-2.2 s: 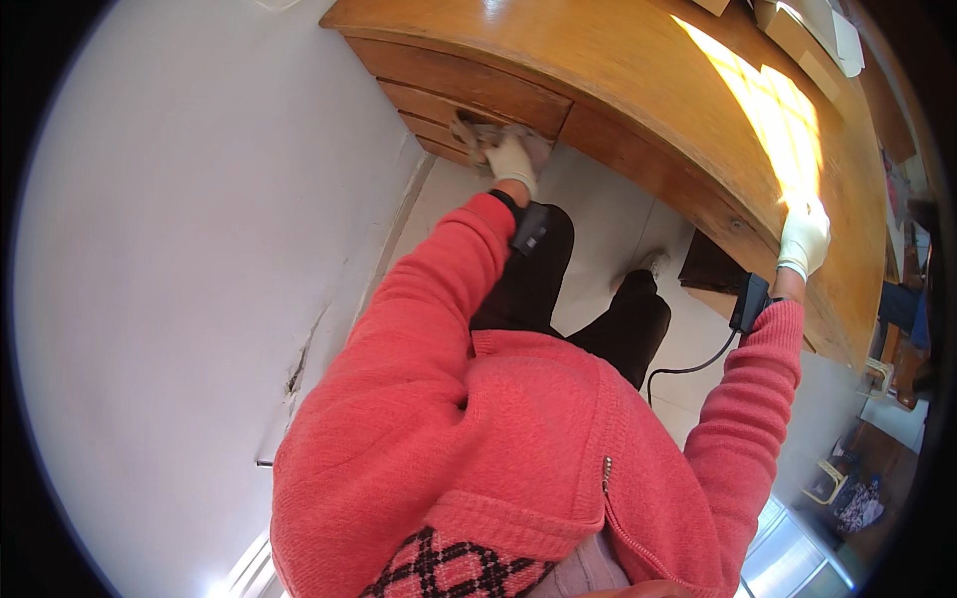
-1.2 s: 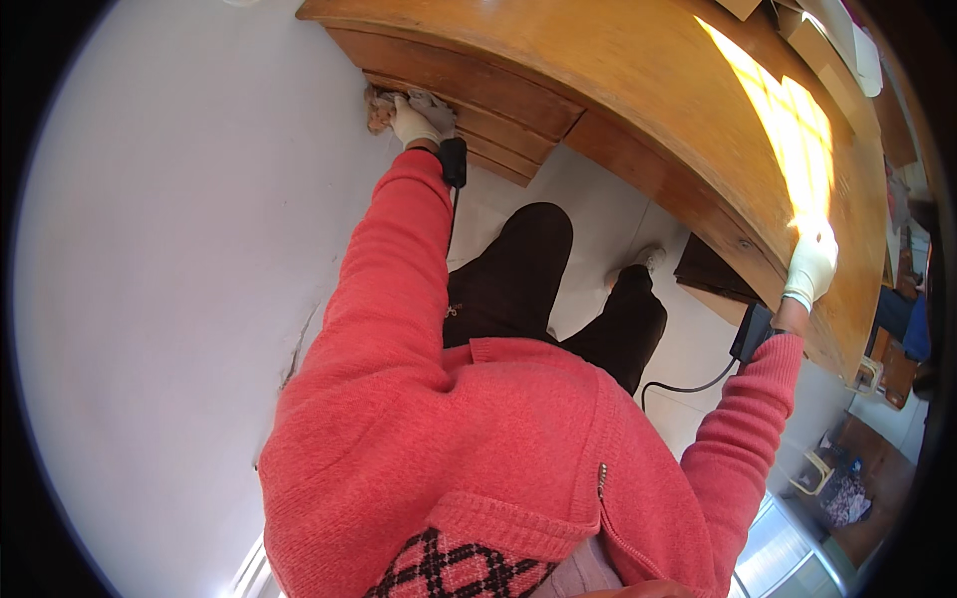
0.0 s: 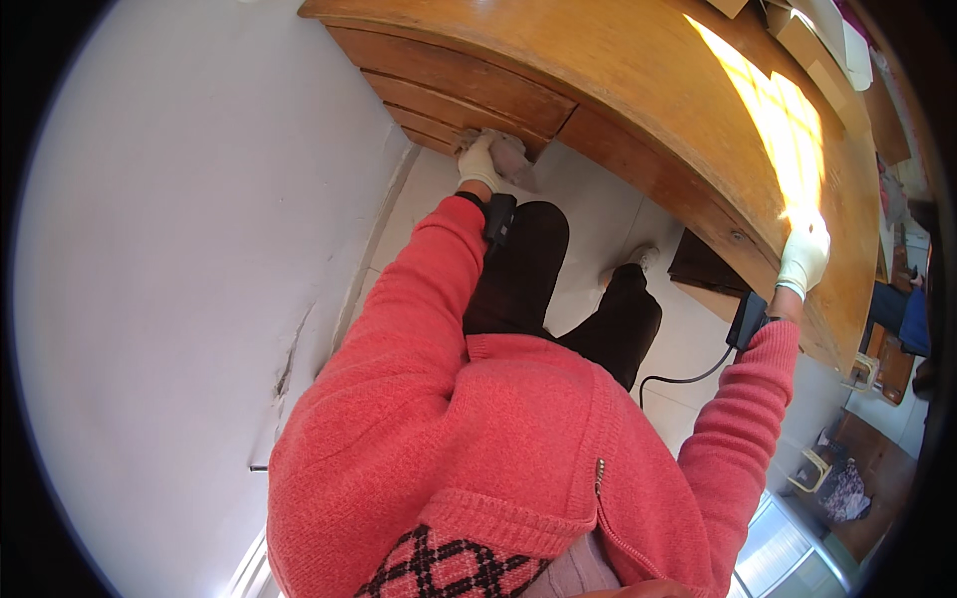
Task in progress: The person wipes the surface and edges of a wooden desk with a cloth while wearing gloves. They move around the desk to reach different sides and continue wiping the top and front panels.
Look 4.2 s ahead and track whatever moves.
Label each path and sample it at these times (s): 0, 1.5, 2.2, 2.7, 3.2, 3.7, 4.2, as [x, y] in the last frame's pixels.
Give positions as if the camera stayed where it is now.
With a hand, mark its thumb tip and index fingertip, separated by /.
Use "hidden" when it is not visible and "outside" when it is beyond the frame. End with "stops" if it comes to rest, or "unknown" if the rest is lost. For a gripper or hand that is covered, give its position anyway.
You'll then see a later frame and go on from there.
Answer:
gray and orange cleaning cloth: [501, 154] [463, 160] [442, 143] [502, 168] [441, 145] [463, 153] [544, 176]
left hand: [493, 130]/[492, 128] [479, 165]/[475, 153] [465, 137]/[464, 133] [504, 153]/[492, 142] [460, 147]/[453, 139] [456, 137]/[458, 139] [536, 163]/[535, 160]
right hand: [801, 209]/[807, 209] [814, 229]/[820, 223] [812, 222]/[818, 218] [810, 219]/[817, 215] [813, 221]/[819, 217] [814, 221]/[820, 218] [808, 213]/[814, 213]

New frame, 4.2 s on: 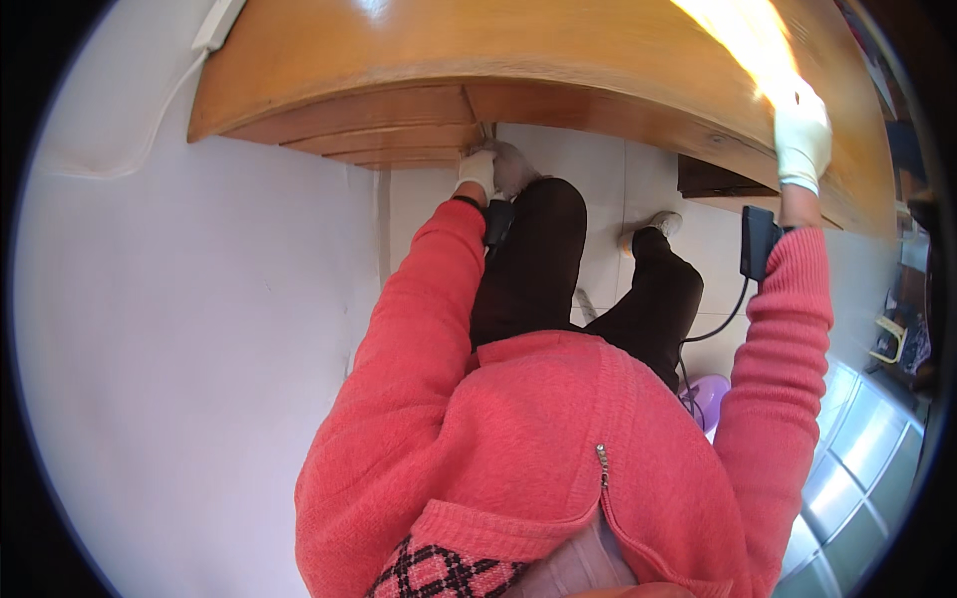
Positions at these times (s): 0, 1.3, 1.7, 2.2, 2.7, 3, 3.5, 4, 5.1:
gray and orange cleaning cloth: [505, 164] [695, 71] [674, 26] [700, 28] [736, 126] [775, 81] [728, 21] [714, 6] [781, 39]
left hand: [491, 157]/[490, 154] [667, 40]/[704, 14] outside outside [730, 116]/[730, 89] [660, 12]/outside outside outside outside
right hand: [780, 81]/[788, 76] [739, 122]/[709, 107] [709, 124]/[679, 122] [769, 121]/[704, 101] [727, 134]/[724, 106] [806, 90]/[789, 63] outside outside/[714, 1] [813, 59]/[815, 51]

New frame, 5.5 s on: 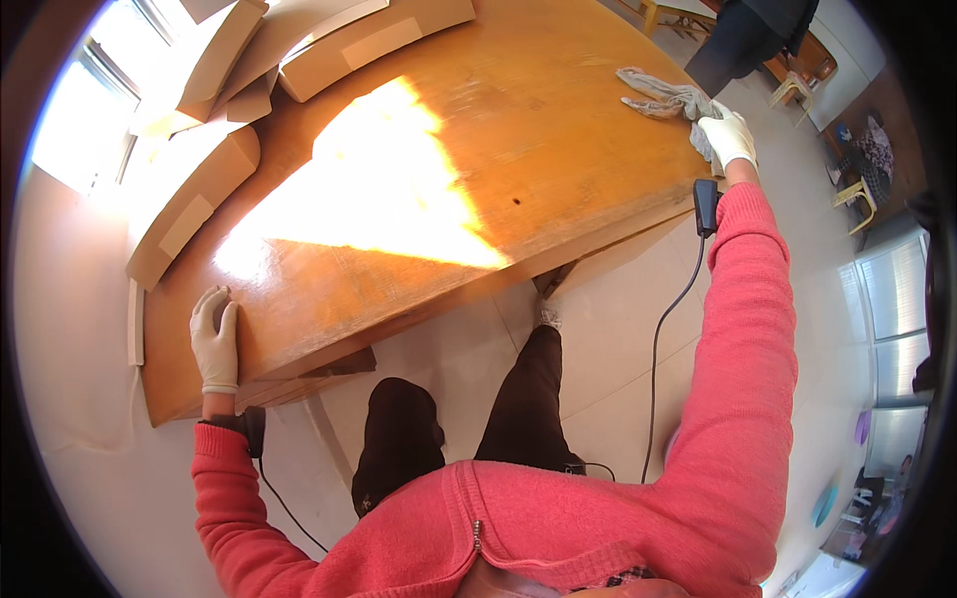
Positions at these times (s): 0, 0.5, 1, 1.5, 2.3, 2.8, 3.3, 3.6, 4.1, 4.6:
gray and orange cleaning cloth: [676, 105] [508, 101] [555, 141] [634, 135] [341, 277] [514, 183] [337, 283] [453, 226] [528, 182] [438, 210]
left hand: [230, 307]/[224, 294] [236, 302]/[226, 287] [233, 299]/[226, 285] [235, 295]/[228, 283] [232, 286]/[229, 279] stops
right hand: [700, 117]/[705, 102] [497, 132]/[502, 112] [583, 141]/[576, 134] [626, 151]/[638, 144] [358, 298]/[369, 281] [527, 190]/[543, 173] [355, 308]/[358, 286] [475, 223]/[490, 206] [554, 188]/[567, 182] [416, 234]/[436, 220]

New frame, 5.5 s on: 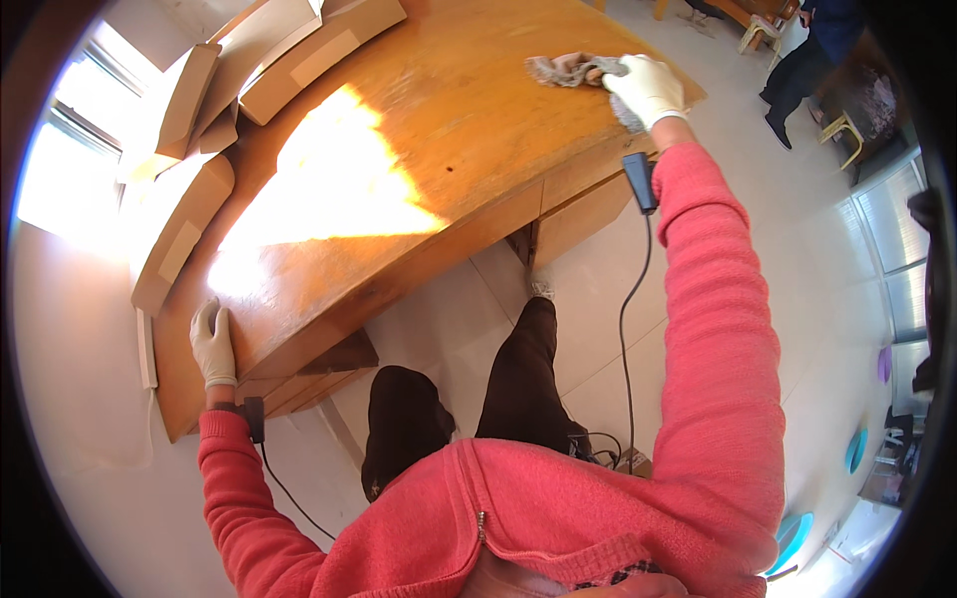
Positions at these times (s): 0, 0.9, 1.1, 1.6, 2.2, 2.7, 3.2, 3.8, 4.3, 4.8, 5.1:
gray and orange cleaning cloth: [586, 75] [605, 113] [682, 131] [652, 149] [661, 151] [539, 209] [587, 177] [571, 184] [429, 270] [530, 212] [496, 234]
left hand: [221, 311]/[214, 304] [220, 308]/[214, 301] [219, 310]/[213, 301] [215, 315]/[210, 306] [215, 318]/[209, 308] [220, 307]/[213, 299] [226, 303]/[219, 294] [230, 302]/[221, 293] [233, 296]/[224, 287] stops
right hand: [610, 76]/[619, 70] [630, 116]/[631, 103] [703, 123]/[703, 122] [660, 140]/[658, 144] [675, 131]/[675, 129] [557, 183]/[555, 176] [608, 153]/[612, 143] [591, 156]/[595, 145] [439, 240]/[454, 227] [548, 187]/[541, 181] [518, 205]/[502, 202]

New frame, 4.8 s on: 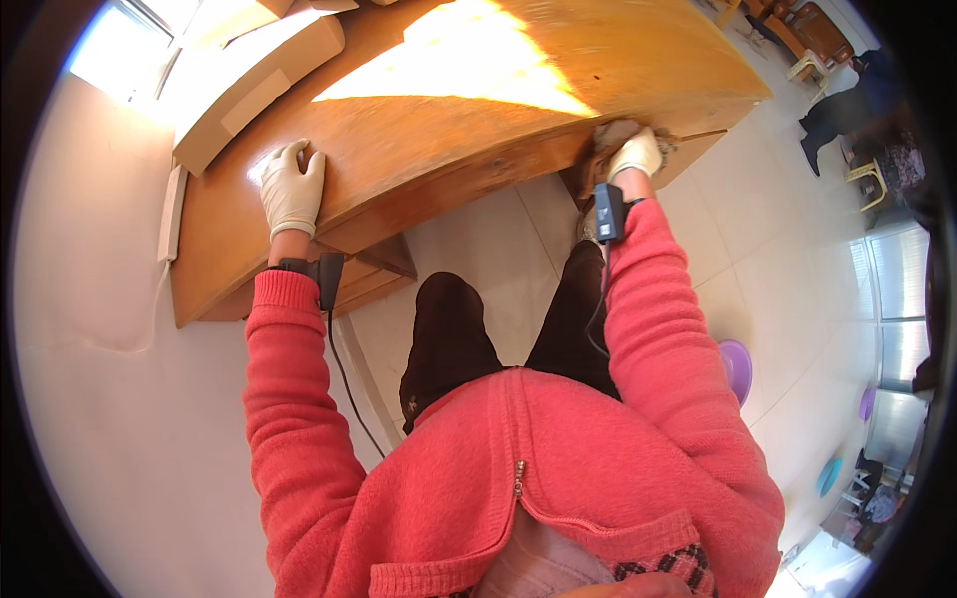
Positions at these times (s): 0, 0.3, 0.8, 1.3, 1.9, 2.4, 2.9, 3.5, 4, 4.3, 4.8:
gray and orange cleaning cloth: [619, 147] [585, 159] [476, 192] [619, 145] [591, 152] [647, 156] [590, 242] [607, 230] [624, 199] [606, 219] [606, 218]
left hand: [317, 155]/[303, 146] [319, 152]/[304, 144] [318, 149]/[303, 141] [321, 147]/[306, 142] [318, 153]/[303, 145] [312, 154]/[298, 146] [471, 202]/[466, 135] [463, 186]/[475, 175] [518, 253]/[508, 204] [512, 274]/[542, 235] [531, 250]/[542, 235]
right hand: [641, 128]/[632, 123] [614, 136]/[594, 133] [514, 162]/[496, 162] [653, 117]/[633, 117] [619, 127]/[618, 125] [650, 129]/[647, 131] [592, 230]/[570, 216] [650, 174]/[623, 166] [682, 162]/[654, 140] [670, 183]/[651, 145] [678, 194]/[635, 157]

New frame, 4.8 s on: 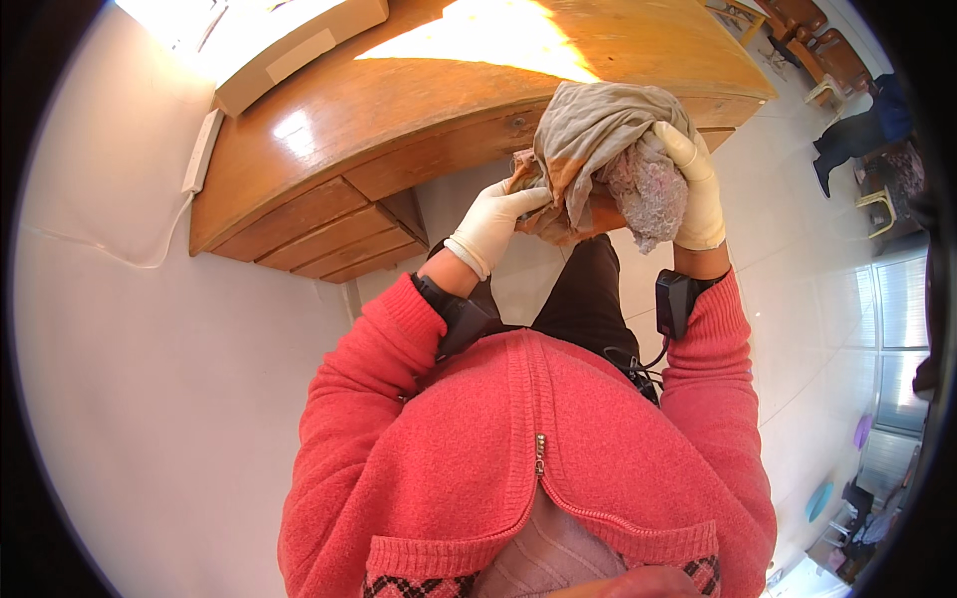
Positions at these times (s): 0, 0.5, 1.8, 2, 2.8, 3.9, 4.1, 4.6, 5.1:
gray and orange cleaning cloth: [610, 155] [611, 177] [582, 138] [587, 136] [693, 195] [734, 126] [700, 136] [657, 127] [639, 134]
left hand: [542, 190]/[553, 181] [570, 185]/[578, 183] [582, 189]/[565, 129] [582, 178]/[571, 123] [599, 97]/[599, 75] [522, 87]/[511, 62] [523, 88]/[506, 65] [532, 79]/[518, 58] [532, 78]/[518, 56]
right hand: [668, 121]/[633, 98] [634, 148]/[604, 119] [570, 200]/[616, 122] [575, 189]/[631, 126] [696, 194]/[691, 190] [735, 120]/[735, 125] [695, 132]/[700, 135] [662, 129]/[659, 129] [628, 139]/[634, 137]

